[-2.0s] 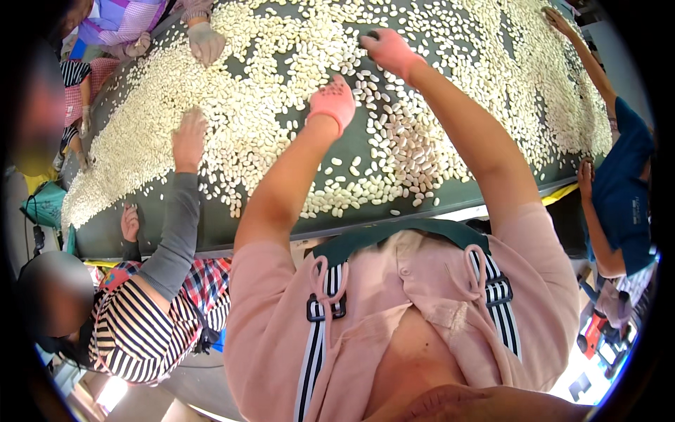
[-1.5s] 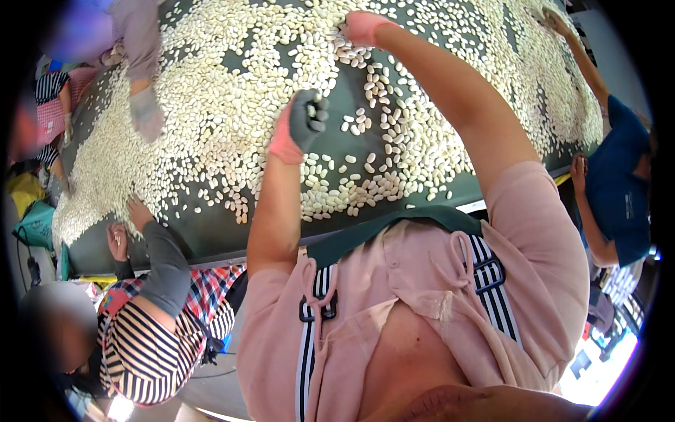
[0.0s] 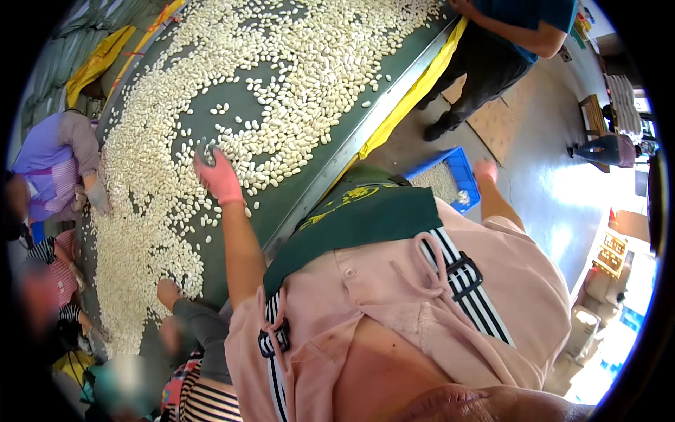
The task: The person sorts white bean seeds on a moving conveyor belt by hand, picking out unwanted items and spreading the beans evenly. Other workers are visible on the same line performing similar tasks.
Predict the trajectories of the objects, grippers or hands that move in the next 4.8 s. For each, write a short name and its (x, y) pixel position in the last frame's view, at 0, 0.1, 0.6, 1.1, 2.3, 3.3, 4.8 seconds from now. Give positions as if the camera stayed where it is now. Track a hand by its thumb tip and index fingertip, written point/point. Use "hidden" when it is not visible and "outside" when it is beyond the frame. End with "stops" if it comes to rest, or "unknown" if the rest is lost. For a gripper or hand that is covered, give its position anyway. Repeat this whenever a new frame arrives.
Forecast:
loose white beans: (243, 137) (231, 152) (237, 166) (206, 189) (166, 130) (209, 175) (173, 263)
left hand: (207, 159)/(195, 154) (202, 179)/(193, 173) (221, 268)/(214, 264) (223, 264)/(214, 264) (106, 188)/(97, 196) (226, 200)/(201, 182) (135, 290)/(130, 293)
right hand: (463, 155)/(465, 156) (446, 118)/(447, 118) (354, 40)/(358, 36) (320, 55)/(317, 58) (238, 110)/(235, 105) (239, 97)/(240, 92) (215, 209)/(207, 203)

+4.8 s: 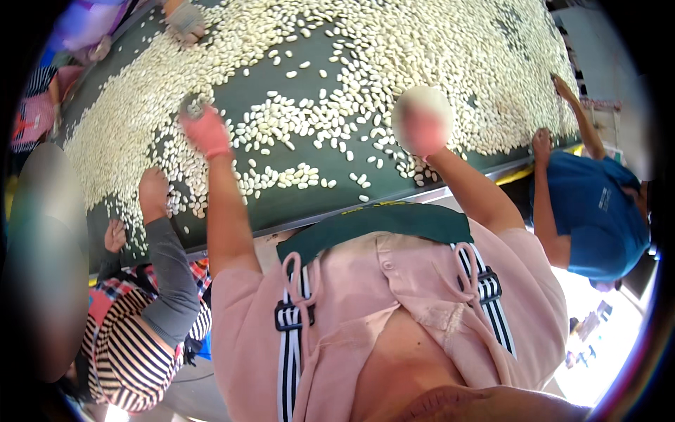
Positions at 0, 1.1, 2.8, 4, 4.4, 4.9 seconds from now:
loose white beans: (306, 111) (298, 138) (230, 109) (218, 115) (232, 124) (224, 139)
left hand: (206, 99)/(190, 97) (201, 191)/(189, 183) (167, 39)/(153, 40) (155, 103)/(139, 97) (169, 118)/(164, 106) (175, 167)/(178, 156)
right hand: (407, 112)/(403, 101) (390, 51)/(390, 62) (344, 118)/(348, 110) (340, 112)/(348, 106) (335, 109)/(348, 104) (301, 93)/(313, 84)

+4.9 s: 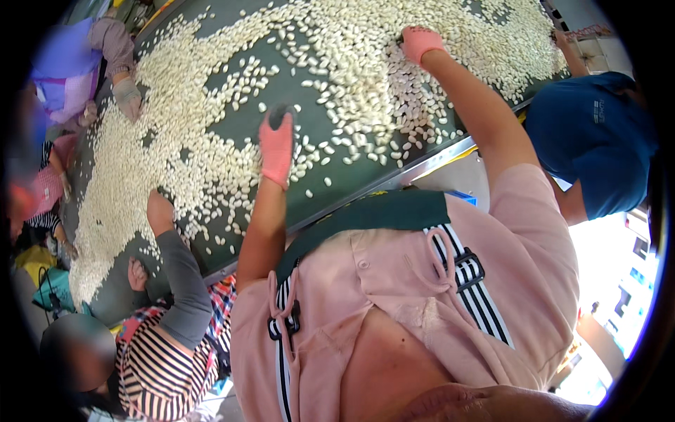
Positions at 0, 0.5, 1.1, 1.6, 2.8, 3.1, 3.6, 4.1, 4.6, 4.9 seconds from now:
loose white beans: (337, 84) (228, 147) (224, 98) (234, 85) (227, 160) (220, 166) (204, 193) (203, 186) (145, 171) (147, 145)
left hand: (283, 117)/(280, 108) (255, 157)/(233, 153) (210, 111)/(209, 104) (205, 74)/(208, 66) (195, 194)/(188, 183) (183, 201)/(168, 198) (171, 230)/(168, 221) (180, 220)/(176, 211) (162, 176)/(150, 170) (122, 170)/(111, 172)
right hand: (403, 41)/(409, 35) (343, 120)/(342, 128) (324, 98)/(320, 87) (321, 102)/(319, 90) (302, 104)/(303, 111) (279, 95)/(282, 105) (270, 117)/(276, 121) (243, 112)/(255, 103) (200, 207)/(205, 208) (217, 150)/(217, 139)

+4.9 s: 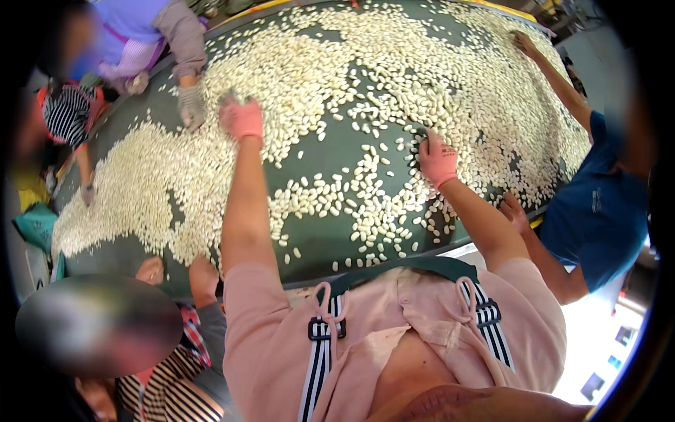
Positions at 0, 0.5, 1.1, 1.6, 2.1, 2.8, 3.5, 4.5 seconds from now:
loose white beans: (306, 90) (368, 123) (348, 162) (310, 160) (256, 180) (252, 185) (242, 224) (200, 211)
left hand: (251, 97)/(228, 92) (268, 57)/(256, 52) (269, 65)/(247, 59) (302, 181)/(287, 154) (267, 212)/(247, 194) (193, 151)/(181, 149) (191, 215)/(193, 205) (201, 222)/(197, 210)
right hand: (425, 142)/(424, 132) (426, 148)/(426, 137) (426, 146)/(427, 134) (366, 163)/(370, 156) (345, 161)/(339, 168) (323, 139)/(322, 149) (324, 250)/(336, 238) (317, 242)/(327, 235)

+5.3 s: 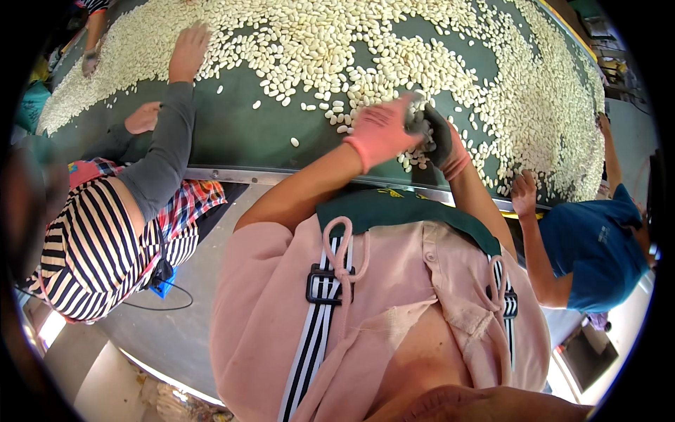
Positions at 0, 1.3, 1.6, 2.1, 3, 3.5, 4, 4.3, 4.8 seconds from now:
loose white beans: (353, 74) (337, 29) (315, 19) (357, 34) (320, 56) (307, 28) (277, 4) (275, 5) (220, 32)
left hand: (414, 124)/(406, 104) (337, 49)/(334, 47) (310, 30)/(307, 37) outside (293, 58)/(290, 39) (232, 24)/(227, 20) outside outside/(271, 1) outside
right hand: (431, 103)/(420, 114) (348, 5)/(349, 8) (350, 24)/(347, 11) (375, 19)/(379, 21) (387, 75)/(373, 68) (391, 67)/(393, 54) outside outside outside

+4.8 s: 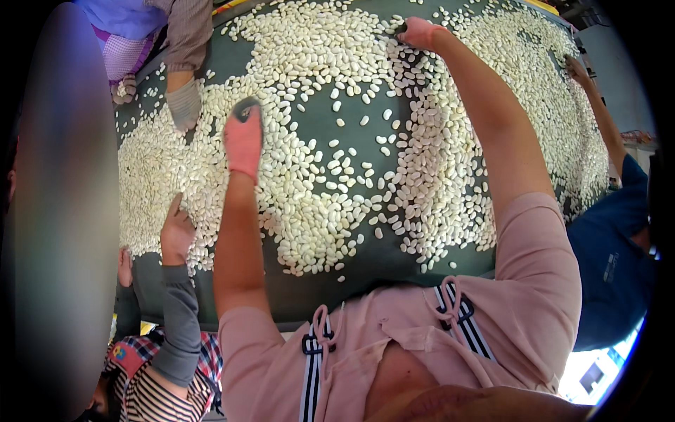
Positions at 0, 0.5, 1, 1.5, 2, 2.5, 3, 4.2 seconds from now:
loose white beans: (295, 148) (344, 186) (344, 212) (314, 215) (284, 207) (298, 191) (250, 206) (224, 216)
left hand: (256, 108)/(250, 105) (311, 138)/(307, 134) (324, 52)/(320, 51) (249, 192)/(243, 183) (288, 223)/(283, 215) (318, 209)/(318, 198) (311, 270)/(312, 245) (193, 200)/(201, 199)
right hand: (403, 32)/(403, 34) (397, 33)/(406, 31) (383, 45)/(387, 45) (420, 175)/(406, 187) (365, 246)/(373, 237) (368, 213)/(368, 235) (303, 222)/(303, 227) (229, 162)/(230, 159)

